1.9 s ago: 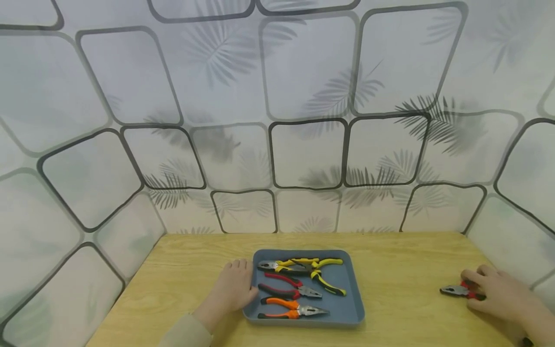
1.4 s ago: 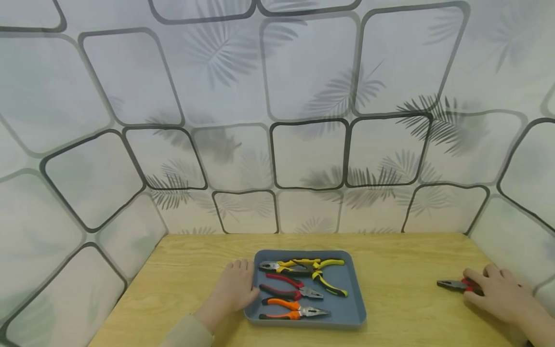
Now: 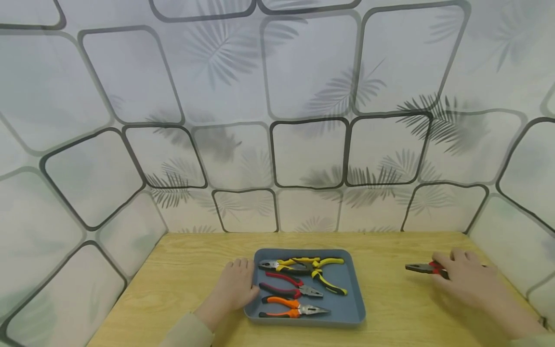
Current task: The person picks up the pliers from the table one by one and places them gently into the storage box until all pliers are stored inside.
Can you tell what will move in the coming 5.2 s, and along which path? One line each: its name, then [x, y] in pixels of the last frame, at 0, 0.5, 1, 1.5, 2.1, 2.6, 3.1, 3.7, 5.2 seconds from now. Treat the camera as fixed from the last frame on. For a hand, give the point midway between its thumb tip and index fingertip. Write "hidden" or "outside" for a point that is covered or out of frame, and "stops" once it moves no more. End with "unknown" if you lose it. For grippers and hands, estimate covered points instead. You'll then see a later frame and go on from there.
red and black combination pliers: [434, 269] [421, 269] [409, 271] [401, 272] [386, 270] [372, 271] [361, 277] [345, 281] [319, 286]
right hand: [429, 265] [414, 266] [403, 268] [395, 271] [382, 271] [369, 272] [358, 278] [343, 281] [319, 282]

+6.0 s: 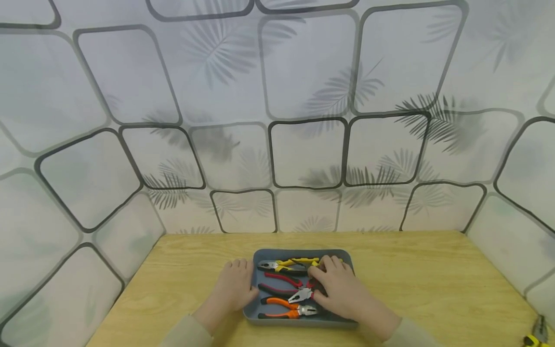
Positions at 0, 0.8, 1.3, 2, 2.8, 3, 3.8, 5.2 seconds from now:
right hand: [310, 282] [309, 279] [313, 280] [321, 282] [333, 282] [336, 282] [351, 279] [381, 278]

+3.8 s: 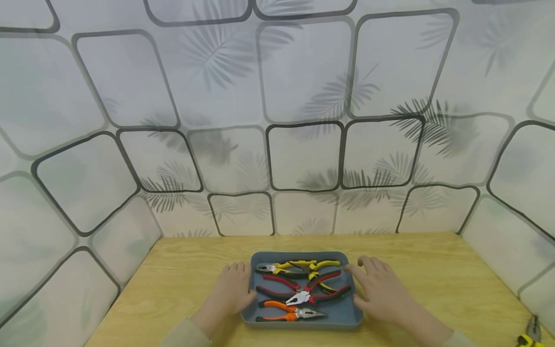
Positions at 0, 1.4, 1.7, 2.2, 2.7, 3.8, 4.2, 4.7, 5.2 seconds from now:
right hand: [349, 281] [378, 279] [384, 279] [393, 280] [401, 282] [423, 289] [433, 290] [443, 292] [455, 296]

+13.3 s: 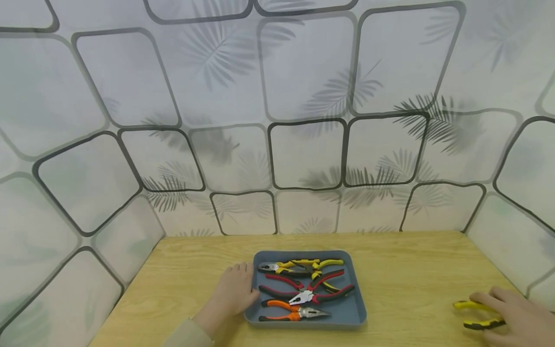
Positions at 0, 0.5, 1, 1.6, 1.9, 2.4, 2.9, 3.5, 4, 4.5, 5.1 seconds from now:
yellow and black long-nose pliers: [494, 314] [484, 305] [469, 298] [450, 292] [437, 283] [421, 275] [406, 272] [394, 271] [377, 270] [362, 270] [348, 273]
right hand: [471, 315] [462, 309] [443, 301] [424, 294] [413, 287] [398, 279] [388, 278] [375, 276] [359, 275] [348, 273] [333, 276]

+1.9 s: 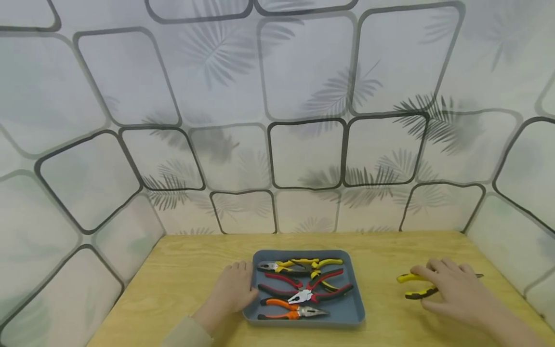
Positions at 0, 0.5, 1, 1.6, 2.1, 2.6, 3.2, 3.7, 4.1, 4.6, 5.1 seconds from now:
yellow and black long-nose pliers: [435, 283] [420, 275] [405, 272] [393, 271] [376, 270] [361, 270] [347, 273] [336, 274] [326, 276] [316, 276] [309, 278]
right hand: [411, 287] [397, 279] [386, 278] [374, 276] [358, 274] [347, 273] [332, 276] [321, 280] [311, 282] [301, 283] [295, 285]

